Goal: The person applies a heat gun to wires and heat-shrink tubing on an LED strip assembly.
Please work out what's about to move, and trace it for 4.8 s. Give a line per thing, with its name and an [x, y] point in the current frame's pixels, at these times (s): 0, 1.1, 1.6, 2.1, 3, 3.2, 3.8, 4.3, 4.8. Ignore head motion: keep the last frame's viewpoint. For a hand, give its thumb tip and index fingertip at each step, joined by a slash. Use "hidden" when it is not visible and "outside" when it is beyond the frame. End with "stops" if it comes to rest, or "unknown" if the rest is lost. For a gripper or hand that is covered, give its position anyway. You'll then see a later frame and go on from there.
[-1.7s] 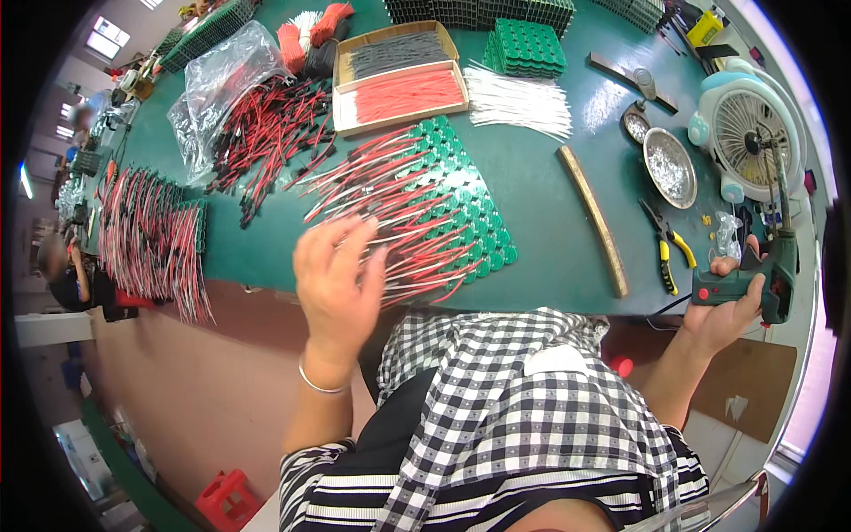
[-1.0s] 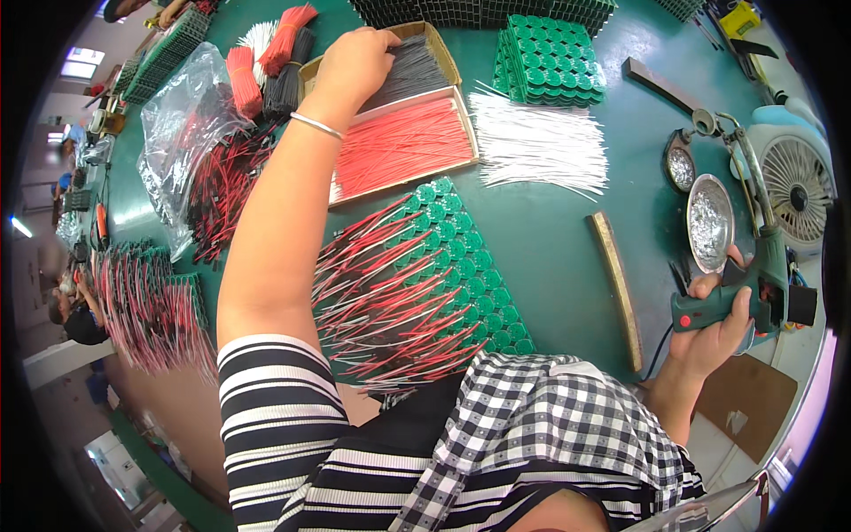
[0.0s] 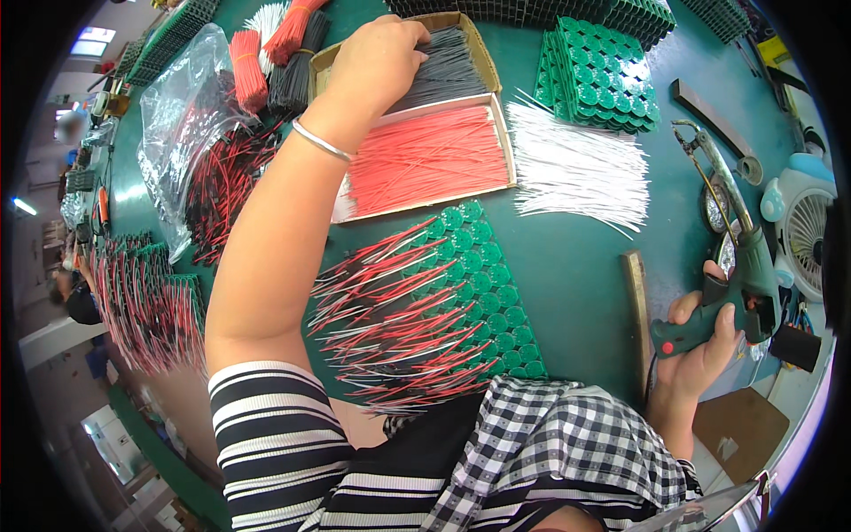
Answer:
green soldering gun: [751, 279] [737, 298] [739, 303] [657, 276] [628, 347] [616, 358] [605, 348] [624, 355] [638, 351]
small bunch of red wires: hidden [461, 146] [457, 147] [456, 185] [454, 260] stops
left hand: [421, 52]/[422, 36] [446, 140]/[452, 128] [450, 136]/[449, 132] [551, 361]/[569, 346] [439, 274]/[443, 264] [444, 275]/[445, 267] [437, 274]/[445, 269] stops
right hand: [730, 305]/[733, 266] [715, 326]/[718, 281] [716, 330]/[719, 286] [592, 300]/[600, 276] [588, 382]/[581, 348] [577, 390]/[580, 345] [573, 376]/[570, 352] [585, 376]/[579, 353] [610, 390]/[605, 334]

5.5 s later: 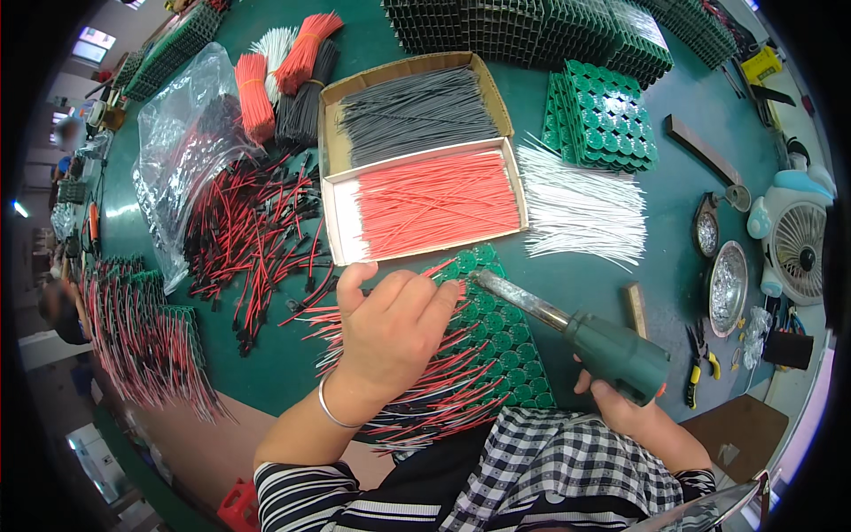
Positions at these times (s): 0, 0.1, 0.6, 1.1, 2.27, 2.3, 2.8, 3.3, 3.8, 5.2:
green soldering gun: [612, 352] [611, 352] [637, 347] [629, 363] [609, 371] [609, 371] [640, 360] [629, 372] [615, 372] [615, 381]
small bunch of red wires: [460, 289] [459, 289] [458, 287] [469, 301] [469, 299] [469, 299] [467, 298] [476, 311] [476, 310] [485, 323]
left hand: [444, 297]/[449, 290] [444, 297]/[449, 289] [438, 296]/[448, 290] [448, 310]/[455, 308] [454, 309]/[461, 305] [454, 309]/[462, 305] [454, 305]/[452, 306] [454, 325]/[464, 314] [456, 320]/[468, 315] [465, 338]/[480, 326]
right hand: [586, 388]/[584, 341] [583, 396]/[576, 372] [604, 387]/[601, 336] [604, 397]/[597, 349] [590, 389]/[580, 366] [589, 390]/[579, 367] [605, 383]/[597, 363] [602, 397]/[594, 379] [590, 401]/[581, 379] [593, 409]/[587, 387]

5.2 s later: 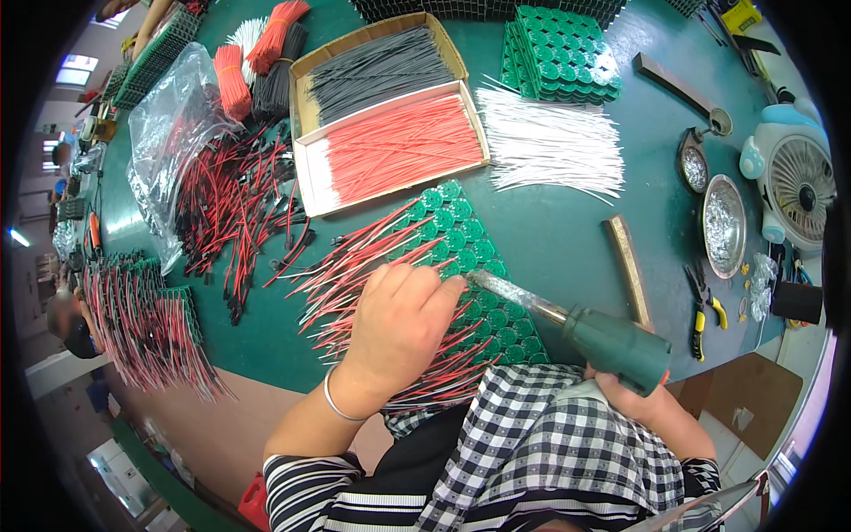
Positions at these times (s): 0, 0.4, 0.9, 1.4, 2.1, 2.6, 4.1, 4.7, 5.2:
green soldering gun: [612, 344] [628, 343] [630, 353] [609, 358] [627, 360] [609, 362] [611, 365] [623, 384] [618, 388]
small bunch of red wires: [464, 282] [460, 282] [472, 297] [470, 294] [470, 294] [477, 303] [485, 314] [484, 313] [494, 327]
left hand: [444, 299]/[458, 284] [444, 298]/[455, 285] [448, 313]/[465, 301] [449, 311]/[465, 298] [451, 309]/[465, 298] [456, 320]/[472, 307] [465, 328]/[482, 318] [464, 326]/[480, 318] [472, 340]/[489, 335]
right hand: [590, 377]/[582, 352] [596, 377]/[589, 360] [603, 382]/[594, 358] [585, 388]/[577, 363] [599, 384]/[592, 368] [582, 397]/[579, 374] [582, 397]/[583, 373] [598, 392]/[592, 376] [592, 407]/[591, 390]

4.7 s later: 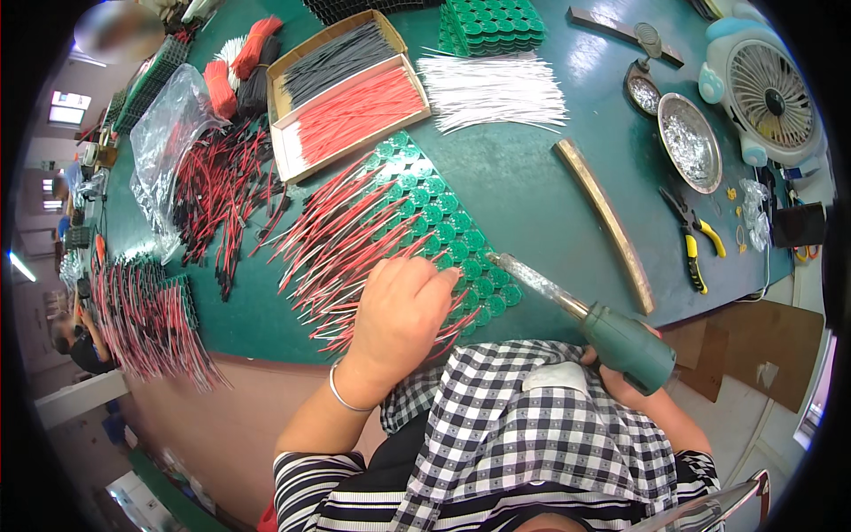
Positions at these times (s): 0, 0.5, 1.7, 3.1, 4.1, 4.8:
green soldering gun: [624, 343] [619, 348] [637, 346] [628, 348] [667, 281] [694, 248]
small bunch of red wires: [457, 273] [470, 287] [468, 284] [473, 290] hidden hidden
left hand: [440, 289]/[454, 277] [451, 305]/[465, 294] [451, 299]/[464, 288] [463, 301]/[467, 302] [330, 341]/[332, 331] [359, 52]/[353, 48]
right hand: [596, 356]/[588, 339] [593, 373]/[589, 355] [608, 374]/[602, 347] [599, 368]/[597, 344] [645, 316]/[635, 272] [679, 282]/[665, 245]

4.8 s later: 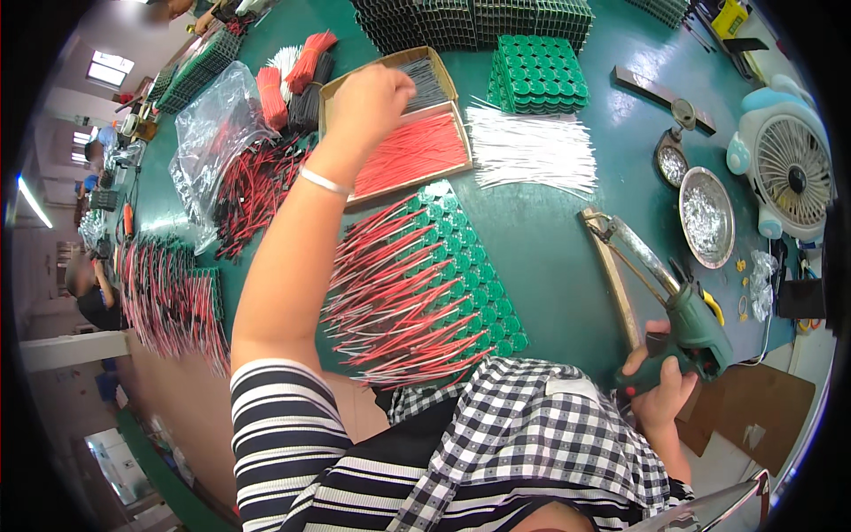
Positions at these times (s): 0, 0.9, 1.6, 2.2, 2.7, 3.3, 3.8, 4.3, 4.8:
white and blue desk fan: [789, 169] [789, 169] [789, 169] [792, 177] [789, 182] [788, 208] [788, 205] [784, 199] [775, 184]
metal bowl of solder scraps: [706, 218] [706, 218] [706, 218] [706, 218] [706, 218] [706, 218] [706, 218] [697, 230] [687, 228]
small bunch of black wires: hidden [398, 84] [380, 90] [365, 92] [365, 103] [374, 100] [637, 242] [631, 251] [625, 262]
left hand: [411, 94]/[406, 88] [391, 85]/[388, 78] [374, 88]/[370, 83] [357, 92]/[357, 86] [357, 105]/[356, 98] [364, 102]/[362, 91] [617, 222]/[618, 224] [645, 240]/[639, 240] [629, 243]/[625, 240]
right hand: [674, 358]/[669, 320] [815, 350]/[817, 315] unknown

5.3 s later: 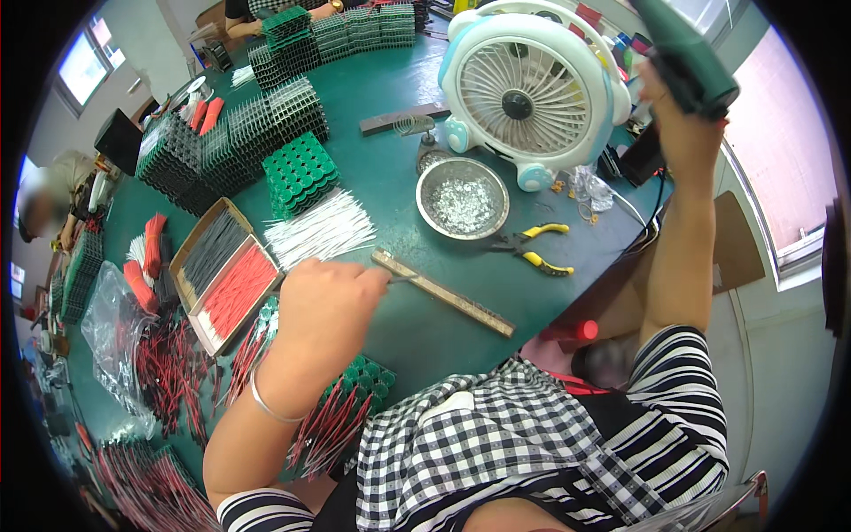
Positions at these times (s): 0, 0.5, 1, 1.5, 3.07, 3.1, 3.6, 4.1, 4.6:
green soldering gun: [685, 56] [415, 246] [396, 206] [294, 259] [388, 313] [388, 313] [391, 314] [376, 299] [387, 298]
small bunch of black wires: [400, 279] [421, 364] [310, 360] [310, 347] [261, 321] [261, 321] [262, 320] [261, 320] [239, 336]
left hand: [371, 294]/[374, 286] [407, 379]/[406, 363] [295, 369]/[296, 363] [305, 364]/[301, 349] [258, 335]/[259, 328] [258, 335]/[259, 327] [259, 334]/[260, 328] [258, 336]/[259, 328] [232, 350]/[234, 342]
right hand: [641, 70]/[649, 63] [389, 295]/[392, 263] [400, 267]/[386, 240] [285, 308]/[294, 281] [385, 355]/[372, 336] [384, 355]/[372, 336] [385, 350]/[373, 333] [368, 338]/[360, 307] [387, 337]/[366, 300]

